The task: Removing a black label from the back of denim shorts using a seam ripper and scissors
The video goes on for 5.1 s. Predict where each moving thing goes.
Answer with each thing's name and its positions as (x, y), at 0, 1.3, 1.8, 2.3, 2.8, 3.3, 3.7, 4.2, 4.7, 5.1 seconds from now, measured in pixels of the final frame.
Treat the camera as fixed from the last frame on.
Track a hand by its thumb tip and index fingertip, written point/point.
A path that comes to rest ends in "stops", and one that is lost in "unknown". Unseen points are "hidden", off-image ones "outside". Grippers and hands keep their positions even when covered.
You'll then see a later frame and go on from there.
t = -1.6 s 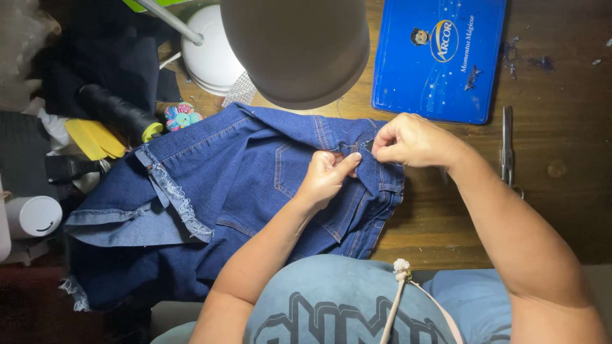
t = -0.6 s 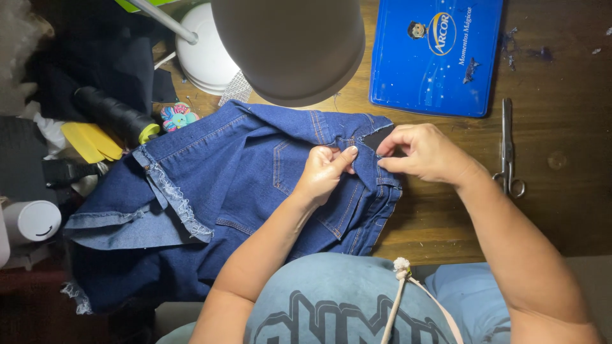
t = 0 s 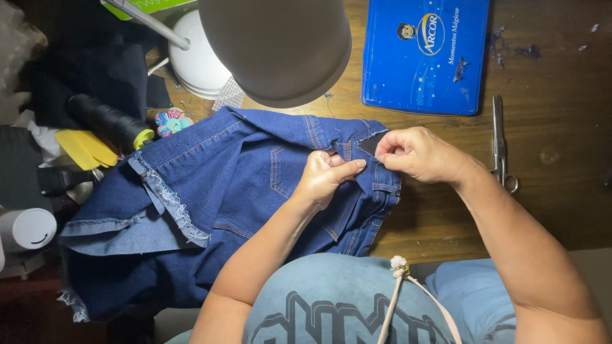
left hand: (367, 164)/(358, 156) (367, 164)/(359, 156) (365, 163)/(358, 155) (357, 151)/(358, 149) stops
right hand: (381, 162)/(378, 162) (371, 155)/(373, 157) (354, 148)/(352, 149) (360, 157)/(364, 149) (364, 148)/(361, 145) (368, 136)/(360, 131) (363, 155)/(359, 149) (364, 142)/(365, 130) (352, 130)/(352, 127) (363, 165)/(364, 150)

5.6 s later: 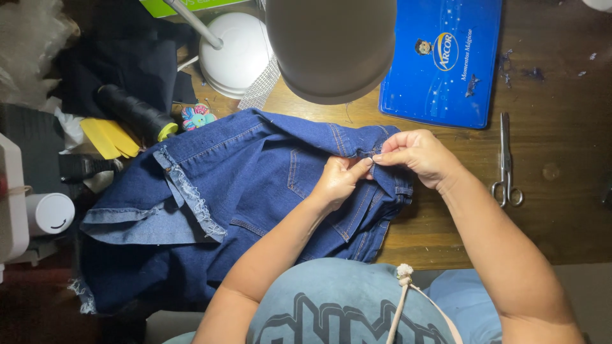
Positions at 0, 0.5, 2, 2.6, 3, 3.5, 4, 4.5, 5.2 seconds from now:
yellow seam ripper: hidden hidden (399, 145) (393, 149) (391, 149) (393, 147) (390, 150) (390, 150) (387, 156)
left hand: (375, 158)/(377, 159) (375, 158)/(377, 160) (365, 151)/(369, 154) (365, 153)/(366, 159) (365, 150)/(367, 160) (367, 150)/(368, 155) (366, 151)/(368, 155) (367, 149)/(369, 155) (369, 147)/(372, 160)
right hand: (375, 161)/(380, 153) (376, 158)/(383, 151) (406, 144)/(406, 137) (390, 150)/(387, 144) (392, 149)/(386, 142) (399, 148)/(393, 144) (391, 150)/(386, 144) (390, 150)/(385, 145) (382, 156)/(382, 149)

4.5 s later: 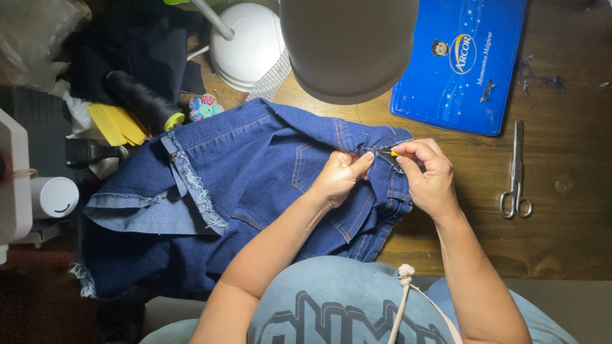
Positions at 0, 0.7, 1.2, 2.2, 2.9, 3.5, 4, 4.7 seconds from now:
yellow seam ripper: (400, 155) (397, 161) (414, 135) (400, 160) (398, 159) (413, 146) (397, 156) (390, 155)
left hand: (376, 152)/(378, 158) (379, 150)/(381, 163) (372, 155)/(374, 169) (372, 153)/(369, 171) (376, 149)/(377, 166) (372, 152)/(371, 171) (374, 149)/(375, 165) (377, 150)/(381, 157)
right hand: (399, 154)/(395, 150) (391, 160)/(392, 153) (412, 136)/(415, 130) (395, 160)/(396, 155) (394, 159)/(396, 154) (406, 149)/(408, 145) (395, 156)/(394, 151) (388, 156)/(389, 150)

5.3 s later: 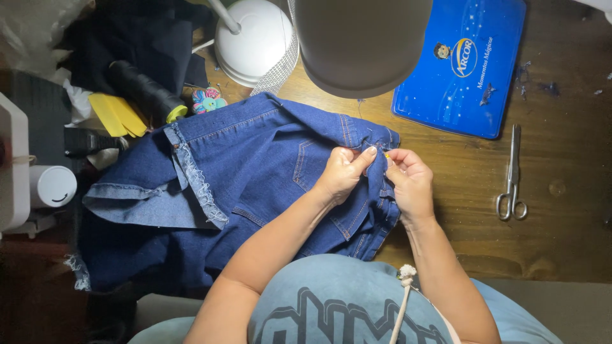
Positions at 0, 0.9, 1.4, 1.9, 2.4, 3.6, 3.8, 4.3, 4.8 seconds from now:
yellow seam ripper: (389, 157) (396, 154) (395, 155) (392, 156) (432, 137) (409, 161) (417, 150) (410, 136) (403, 143)
left hand: (380, 147)/(382, 156) (376, 145)/(377, 162) (374, 145)/(376, 160) (386, 144)/(387, 165) (371, 149)/(376, 162) (379, 158)/(374, 147) stops
right hand: (383, 157)/(384, 153) (397, 154)/(392, 149) (395, 155)/(391, 151) (388, 156)/(387, 150) (428, 136)/(433, 130) (410, 163)/(407, 154) (417, 156)/(425, 151) (421, 133)/(419, 131) (413, 132)/(411, 132)

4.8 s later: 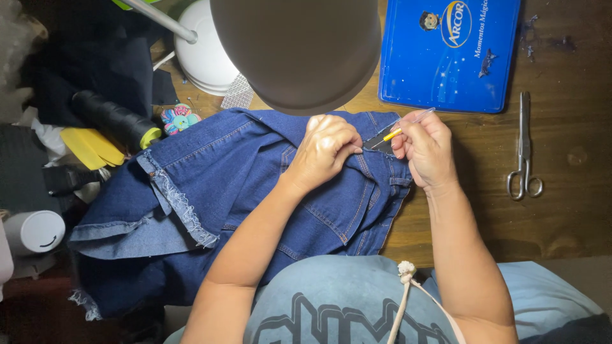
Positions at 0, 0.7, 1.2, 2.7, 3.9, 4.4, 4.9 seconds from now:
left hand: (364, 148)/(356, 147) (364, 149)/(354, 147) (377, 176)/(354, 178) (362, 136)/(358, 163) (355, 135)/(350, 165) stops
right hand: (403, 122)/(401, 122) (395, 115)/(399, 119) (395, 116)/(397, 122) (405, 113)/(404, 119) (415, 117)/(413, 121) (400, 121)/(398, 127) (403, 119)/(401, 126)

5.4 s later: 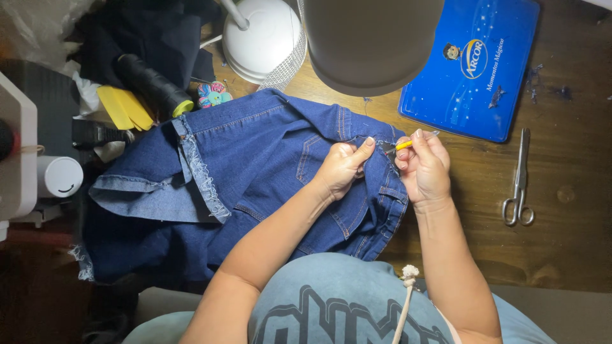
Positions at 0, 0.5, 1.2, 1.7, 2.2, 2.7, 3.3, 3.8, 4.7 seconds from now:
yellow seam ripper: (405, 145) (406, 146) (428, 143) (414, 142) (401, 145) (414, 143) (413, 140) (417, 161) hidden
left hand: (375, 138)/(367, 164) (382, 149)/(372, 163) (391, 145)/(388, 158) (379, 146)/(372, 160) (382, 145)/(375, 159) (379, 145)/(374, 158) (381, 146)/(376, 159) stops
right hand: (417, 131)/(417, 136) (418, 132)/(415, 139) (440, 126)/(432, 133) (431, 129)/(430, 132) (411, 129)/(404, 137) (432, 130)/(430, 132) (427, 126)/(420, 133) (386, 155)/(390, 145) (382, 161)/(376, 160)

